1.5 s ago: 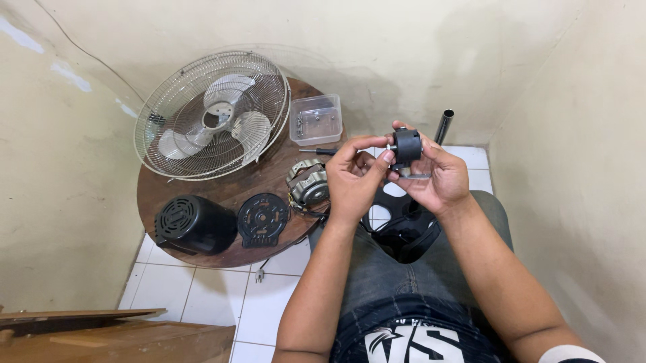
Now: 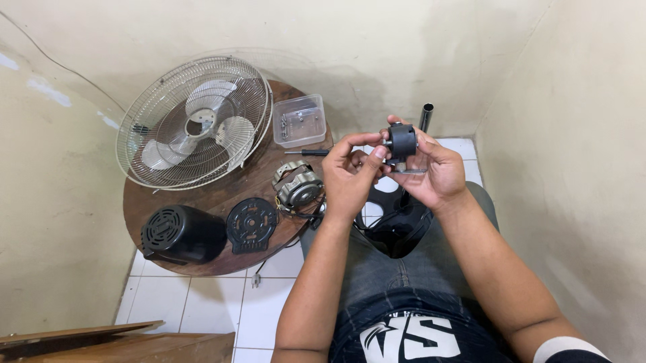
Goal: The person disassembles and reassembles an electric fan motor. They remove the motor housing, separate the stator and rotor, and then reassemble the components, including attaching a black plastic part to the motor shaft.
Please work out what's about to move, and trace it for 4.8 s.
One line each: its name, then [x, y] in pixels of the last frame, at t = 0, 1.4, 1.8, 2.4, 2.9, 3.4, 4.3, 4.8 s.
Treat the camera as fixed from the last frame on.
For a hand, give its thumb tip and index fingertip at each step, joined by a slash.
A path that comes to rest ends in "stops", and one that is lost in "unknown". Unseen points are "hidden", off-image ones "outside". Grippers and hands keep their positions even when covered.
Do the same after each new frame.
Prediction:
left hand: [382, 150]/[379, 137] [388, 147]/[385, 135] [390, 147]/[387, 135] [394, 146]/[391, 137] [392, 143]/[392, 138] [396, 145]/[394, 142] [391, 147]/[395, 132] [398, 145]/[396, 138]
right hand: [423, 137]/[393, 119] [430, 135]/[398, 117] [429, 136]/[397, 118] [429, 137]/[399, 119] [433, 136]/[401, 117] [434, 134]/[401, 117] [436, 134]/[402, 117] [434, 128]/[398, 120]

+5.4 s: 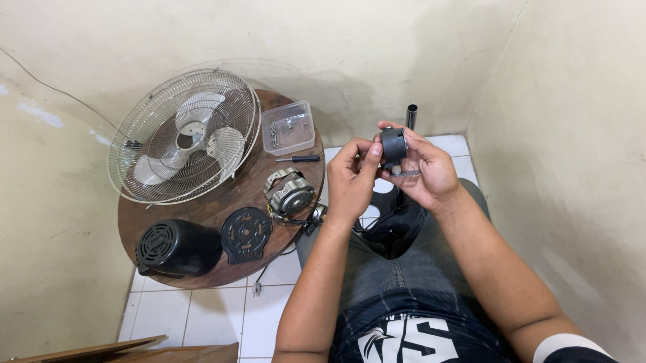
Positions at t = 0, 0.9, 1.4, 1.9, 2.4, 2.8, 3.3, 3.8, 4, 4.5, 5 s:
left hand: [379, 146]/[382, 152] [380, 151]/[379, 157] [385, 155]/[380, 148] [384, 154]/[380, 143] [383, 155]/[379, 144] [383, 153]/[379, 145] [380, 152]/[378, 141] [375, 150]/[375, 139] [379, 149]/[378, 148] [381, 146]/[380, 151] [379, 151]/[377, 156]
right hand: [409, 134]/[383, 125] [409, 136]/[383, 131] [409, 136]/[383, 131] [409, 129]/[392, 119] [413, 129]/[387, 115] [417, 143]/[383, 117] [389, 162]/[391, 116] [394, 159]/[400, 118] [395, 164]/[397, 126] [396, 162]/[396, 124] [396, 165]/[392, 129]

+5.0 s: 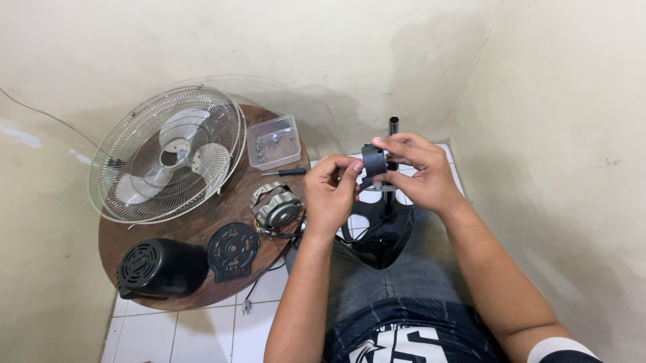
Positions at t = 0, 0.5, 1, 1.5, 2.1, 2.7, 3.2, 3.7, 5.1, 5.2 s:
right hand: [379, 177]/[373, 141] [379, 178]/[375, 141] [382, 174]/[377, 140] [381, 178]/[377, 145] [381, 172]/[374, 141] [381, 172]/[376, 142] [382, 173]/[376, 142] [386, 168]/[397, 141] [388, 168]/[390, 157] [391, 168]/[391, 156]

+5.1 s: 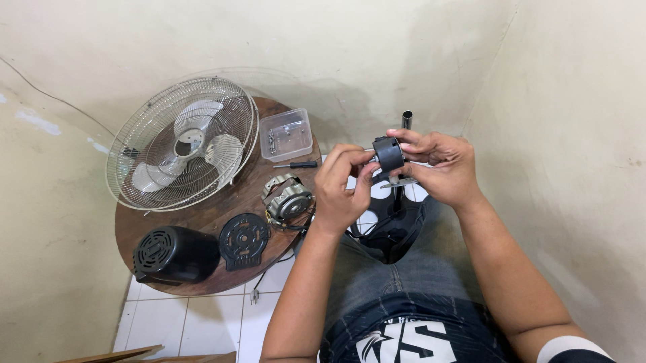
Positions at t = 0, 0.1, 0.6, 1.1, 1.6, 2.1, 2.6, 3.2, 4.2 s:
black plastic fan gearbox part: [389, 154] [390, 154] [386, 157] [382, 160] [383, 162] [383, 162] [381, 164] [370, 167] [321, 178]
left hand: [377, 161]/[370, 155] [378, 162]/[371, 155] [374, 165]/[369, 155] [371, 167]/[365, 161] [372, 170]/[366, 161] [372, 168]/[366, 160] [371, 172]/[363, 167] [357, 172]/[351, 168] [277, 184]/[278, 176]
right hand: [401, 165]/[404, 153] [404, 165]/[405, 152] [403, 167]/[403, 154] [398, 171]/[399, 157] [399, 171]/[398, 158] [399, 170]/[401, 159] [399, 170]/[399, 162] [386, 174]/[386, 161] [328, 191]/[340, 138]

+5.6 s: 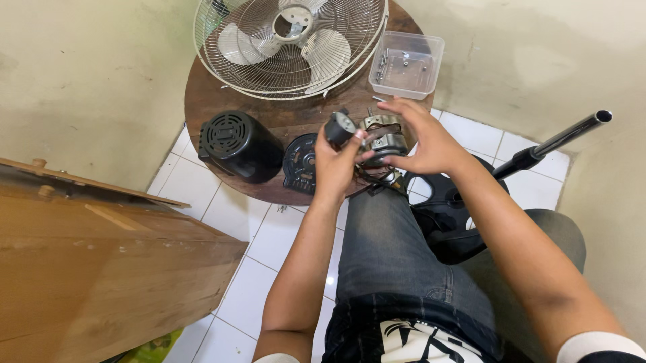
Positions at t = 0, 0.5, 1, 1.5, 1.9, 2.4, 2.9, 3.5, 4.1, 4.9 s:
black plastic fan gearbox part: [340, 129] [340, 130] [367, 124] [374, 129] [372, 130] [369, 124] [368, 121] [368, 118] stops
left hand: [359, 132]/[345, 118] [361, 131]/[342, 120] [374, 135]/[361, 106] [382, 148]/[368, 115] [394, 148]/[365, 114] [362, 144]/[371, 108] [364, 136]/[361, 104] [363, 132]/[356, 99] [359, 137]/[351, 97] [379, 124]/[359, 95]
right hand: [389, 162]/[383, 107] [385, 162]/[374, 115] [386, 162]/[381, 107] [385, 159]/[385, 118] [388, 151]/[384, 119] [382, 161]/[384, 118] [379, 146]/[386, 112] [378, 145]/[384, 116] [376, 154]/[383, 114] [377, 154]/[384, 106]

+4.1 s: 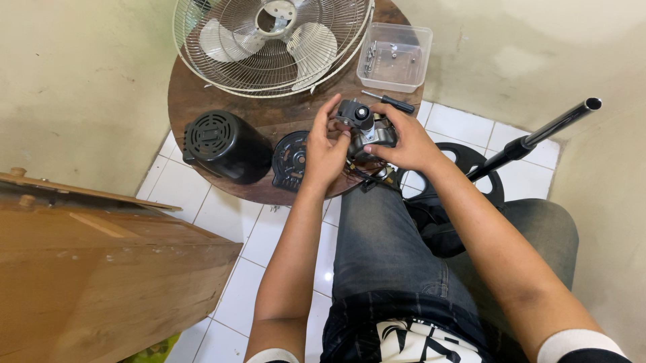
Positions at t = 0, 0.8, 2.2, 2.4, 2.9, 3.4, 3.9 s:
black plastic fan gearbox part: [356, 116] [354, 113] [354, 78] [357, 68] [350, 60] [355, 70] [349, 86]
left hand: [348, 134]/[338, 93] [367, 121]/[345, 92] [360, 81]/[347, 65] [365, 71]/[350, 57] [357, 62]/[341, 52] [362, 73]/[347, 60] [358, 91]/[341, 77]
right hand: [366, 152]/[371, 110] [366, 152]/[371, 102] [413, 84]/[411, 77] [415, 77]/[413, 69] [399, 79]/[398, 76] [385, 100]/[387, 102] [406, 82]/[405, 74]

